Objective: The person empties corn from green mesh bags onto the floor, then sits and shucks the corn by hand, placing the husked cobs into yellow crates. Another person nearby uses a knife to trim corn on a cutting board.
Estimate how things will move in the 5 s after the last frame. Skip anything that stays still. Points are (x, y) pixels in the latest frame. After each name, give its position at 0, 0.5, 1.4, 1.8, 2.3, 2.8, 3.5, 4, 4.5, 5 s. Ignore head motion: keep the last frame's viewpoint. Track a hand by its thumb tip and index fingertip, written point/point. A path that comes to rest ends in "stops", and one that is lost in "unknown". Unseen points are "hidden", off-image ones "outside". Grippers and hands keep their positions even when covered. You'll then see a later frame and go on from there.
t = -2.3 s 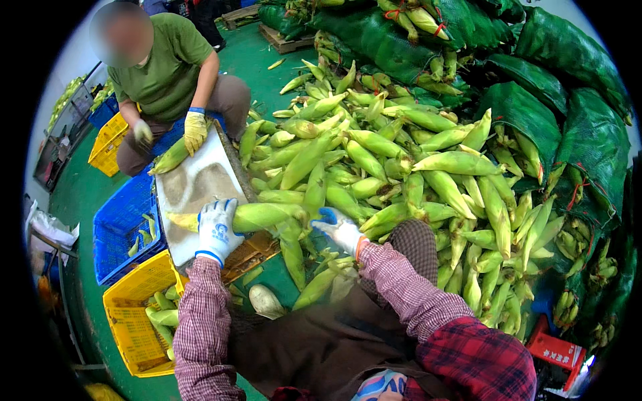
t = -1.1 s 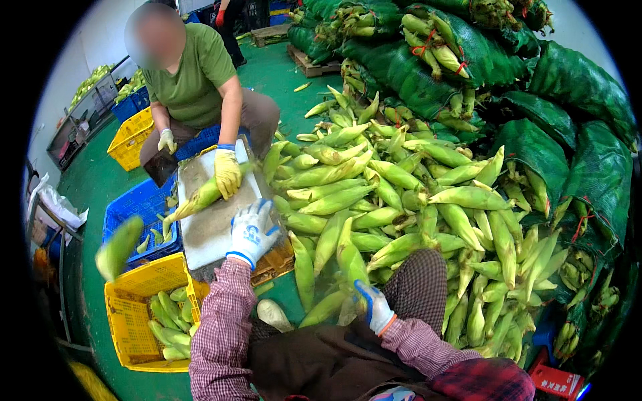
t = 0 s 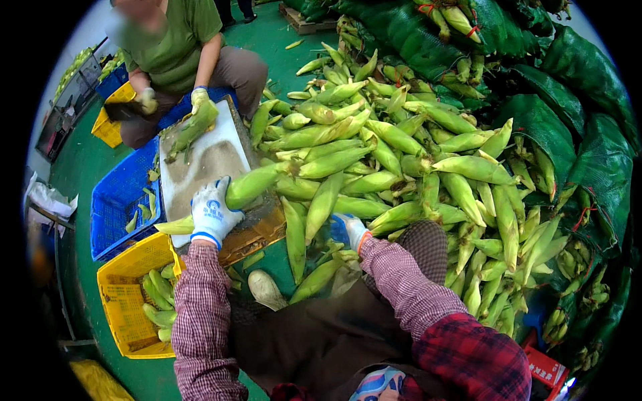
green ear of corn: (241, 192) (206, 169) (178, 130) (178, 130) (178, 130) (178, 130) hidden hidden hidden hidden
green ear of corn: (323, 204) (317, 200) (270, 240) (248, 186) (235, 188) (221, 176) (176, 138) stops
green ear of corn: (294, 241) (294, 241) (294, 241) (294, 241) (294, 241) (294, 241) (303, 247) (296, 236) (230, 189) (214, 169)
left hand: (239, 214)/(227, 179) (238, 187)/(224, 161) (289, 210)/(295, 206) (261, 205)/(238, 179) (233, 213)/(219, 180) (217, 200)/(208, 175) (260, 222)/(260, 184) (293, 243)/(316, 218) (230, 204)/(223, 169) (222, 188)/(211, 162)
right hand: (335, 214)/(328, 217) (313, 211)/(315, 215) (333, 227)/(280, 240) (321, 233)/(310, 237) (315, 248)/(310, 252) (291, 261)/(307, 257) (311, 259)/(301, 263) (328, 239)/(312, 233) (319, 276)/(319, 264) (307, 291)/(305, 289)

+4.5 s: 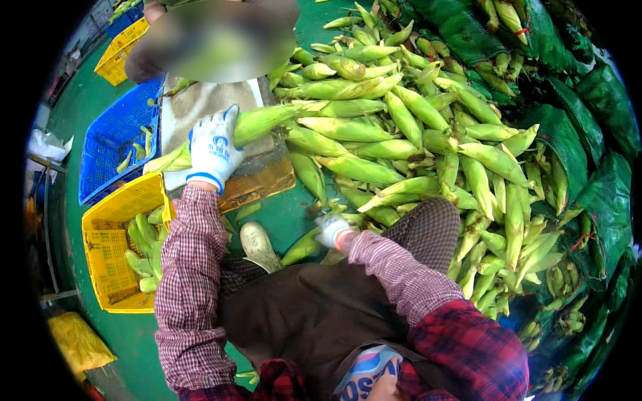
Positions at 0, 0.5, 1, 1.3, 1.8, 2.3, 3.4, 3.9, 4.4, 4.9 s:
green ear of corn: (241, 128) (229, 101) (190, 51) (190, 51) (190, 51) (190, 51) hidden hidden hidden hidden
green ear of corn: (303, 247) (303, 247) (294, 260) (295, 254) (342, 142) (257, 100) (205, 49) (205, 49) (205, 49) hidden
green ear of corn: (448, 170) (448, 170) (448, 170) (448, 170) (448, 170) (448, 170) (451, 140) (331, 113) (261, 101) (226, 19)
left hand: (237, 146)/(236, 106) (231, 126)/(224, 95) (235, 135)/(225, 103) (225, 137)/(211, 107) (307, 181)/(282, 124) (243, 130)/(229, 90) (309, 146)/(302, 98) (290, 155)/(279, 100) (231, 120)/(222, 85) (270, 129)/(262, 93)
right hand: (316, 238)/(318, 224) (300, 251)/(298, 249) (299, 250)/(292, 243) (305, 246)/(296, 233) (317, 155)/(314, 136) (380, 153)/(371, 148) (452, 139)/(460, 128) (406, 126)/(391, 119) (435, 160)/(447, 154) (453, 169)/(461, 160)

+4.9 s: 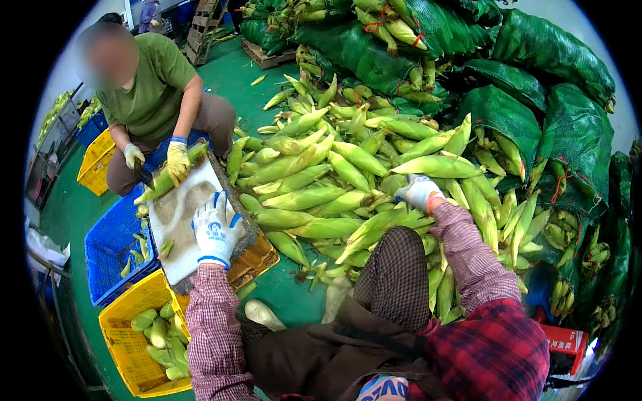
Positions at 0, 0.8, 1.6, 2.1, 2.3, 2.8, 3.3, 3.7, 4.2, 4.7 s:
green ear of corn: (396, 185) (276, 212) (172, 217) (165, 174) (165, 174) (165, 174) (165, 174) hidden hidden hidden
green ear of corn: (359, 158) (359, 158) (357, 159) (350, 154) (308, 168) (241, 226) (202, 216) (171, 171) stops
green ear of corn: hidden hidden hidden hidden hidden hidden (345, 204) (333, 213) (292, 217) (215, 216)
left hand: (236, 219)/(222, 192) (247, 236)/(240, 198) (212, 220)/(200, 197) (245, 222)/(234, 193) (276, 231)/(273, 193) (241, 241)/(237, 208) (216, 225)/(205, 200) (250, 237)/(234, 213) (290, 244)/(267, 205) (210, 217)/(211, 212)
right hand: (401, 196)/(407, 184) (317, 209)/(304, 201) (364, 179)/(372, 178) (377, 182)/(371, 186) (361, 199)/(352, 206) (311, 219)/(308, 218) (357, 243)/(354, 233) (329, 220)/(326, 215) (281, 222)/(271, 198) (328, 204)/(331, 186)

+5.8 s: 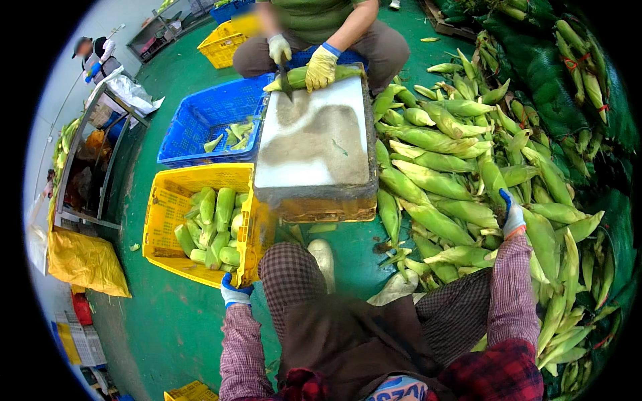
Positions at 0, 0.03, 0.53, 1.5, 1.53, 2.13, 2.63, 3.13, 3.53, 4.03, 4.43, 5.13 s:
green ear of corn: (494, 178) (496, 179) (432, 180) (358, 71) (358, 71) (358, 71) (358, 71) (358, 71) (358, 71) hidden hidden hidden
green ear of corn: (439, 161) (439, 161) (439, 161) (439, 161) (439, 161) (449, 142) (387, 168) (339, 136) (338, 139) (315, 77) stops
green ear of corn: (436, 182) (436, 182) (436, 182) (436, 182) (436, 182) (436, 182) (436, 182) (436, 182) (420, 163) (443, 191) (442, 204) (395, 154)
yellow plastic crate: (201, 225) (201, 224) (204, 213) (200, 210) stops
left hand: (231, 271)/(234, 267) (231, 270)/(235, 267) (240, 263)/(247, 258) (344, 153)/(337, 129) (347, 155)/(341, 130) (383, 178)/(381, 158) (396, 189)/(387, 166) (336, 154)/(331, 120) (362, 155)/(356, 126) (386, 181)/(384, 160) (396, 187)/(390, 170) (323, 158)/(326, 121)
right hand: (499, 199)/(499, 193) (500, 202)/(501, 193) (467, 221)/(461, 209) (468, 149)/(450, 157) (470, 143)/(451, 153) (449, 189)/(442, 192) (384, 262)/(375, 248) (412, 215)/(424, 202) (406, 202)/(424, 189) (421, 219)/(395, 208) (405, 246)/(399, 233) (458, 219)/(466, 210)

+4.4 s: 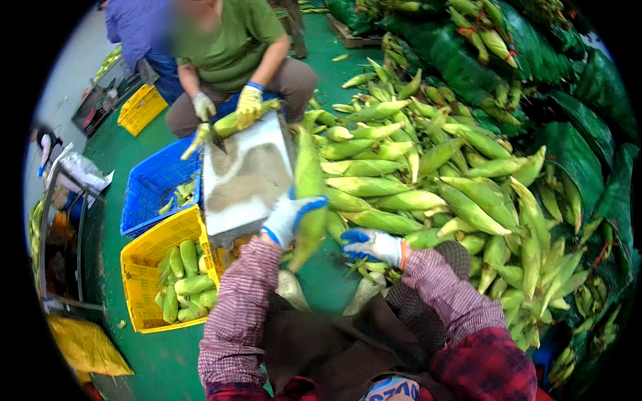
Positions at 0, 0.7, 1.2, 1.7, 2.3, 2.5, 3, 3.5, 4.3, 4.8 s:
green ear of corn: (308, 190) (294, 170) (401, 130) (401, 130) (401, 130) (401, 130) (401, 130) hidden hidden hidden
green ear of corn: (386, 223) (386, 223) hidden hidden (398, 221) (344, 186) (299, 148) (354, 98) stops
green ear of corn: hidden hidden hidden hidden hidden (399, 210) (399, 210) (400, 218) (422, 140) (324, 150)
left hand: (320, 199)/(314, 187) (258, 194)/(252, 162) (365, 244)/(364, 222) (394, 248)/(386, 239) (343, 245)/(325, 233) (275, 229)/(258, 220) (241, 186)/(227, 167) (385, 239)/(391, 214) (340, 195)/(322, 165) (258, 182)/(257, 152)
right hand: (349, 248)/(343, 240) (396, 210)/(403, 200) (379, 196)/(386, 178) (380, 191)/(386, 177) (389, 192)/(394, 178) (387, 193)/(391, 178) (394, 183)/(395, 175) (434, 168)/(425, 163) (428, 170)/(420, 165) (421, 172)/(411, 168)

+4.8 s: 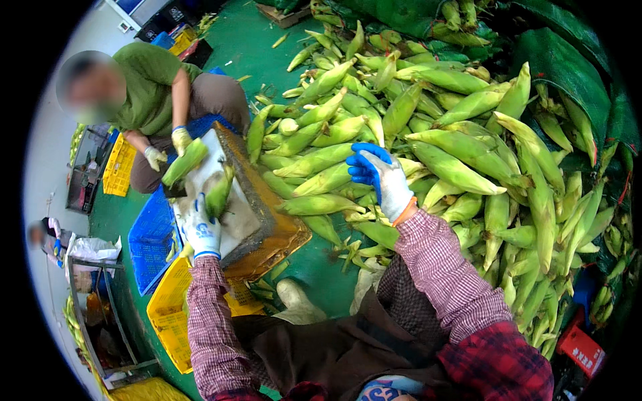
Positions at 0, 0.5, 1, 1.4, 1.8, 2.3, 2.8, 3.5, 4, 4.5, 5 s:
green ear of corn: (216, 195) (214, 127) (214, 127) (214, 127) (214, 127) (214, 127) hidden hidden hidden hidden hidden
green ear of corn: (326, 180) (326, 180) (342, 170) (338, 175) (348, 161) (233, 188) (190, 157) stops
green ear of corn: (319, 206) (319, 206) (319, 206) (319, 206) (319, 206) (319, 206) (319, 206) (304, 178) (233, 225) (218, 225) (196, 203)
left hand: (215, 217)/(202, 191) (328, 193)/(319, 169) (335, 190)/(328, 169) (330, 186)/(327, 170) (340, 192)/(325, 161) (225, 217)/(208, 192) (311, 214)/(314, 214) (320, 189)/(305, 175) (243, 238)/(229, 207) (227, 235)/(214, 208) (230, 219)/(218, 202)
right hand: (366, 151)/(356, 148) (385, 142)/(374, 138) (386, 142)/(373, 137) (384, 146)/(370, 140) (385, 144)/(372, 140) (380, 148)/(368, 143) (377, 149)/(364, 145) (379, 147)/(367, 143) (370, 151)/(359, 148) (349, 168)/(352, 161) (358, 173)/(359, 149)

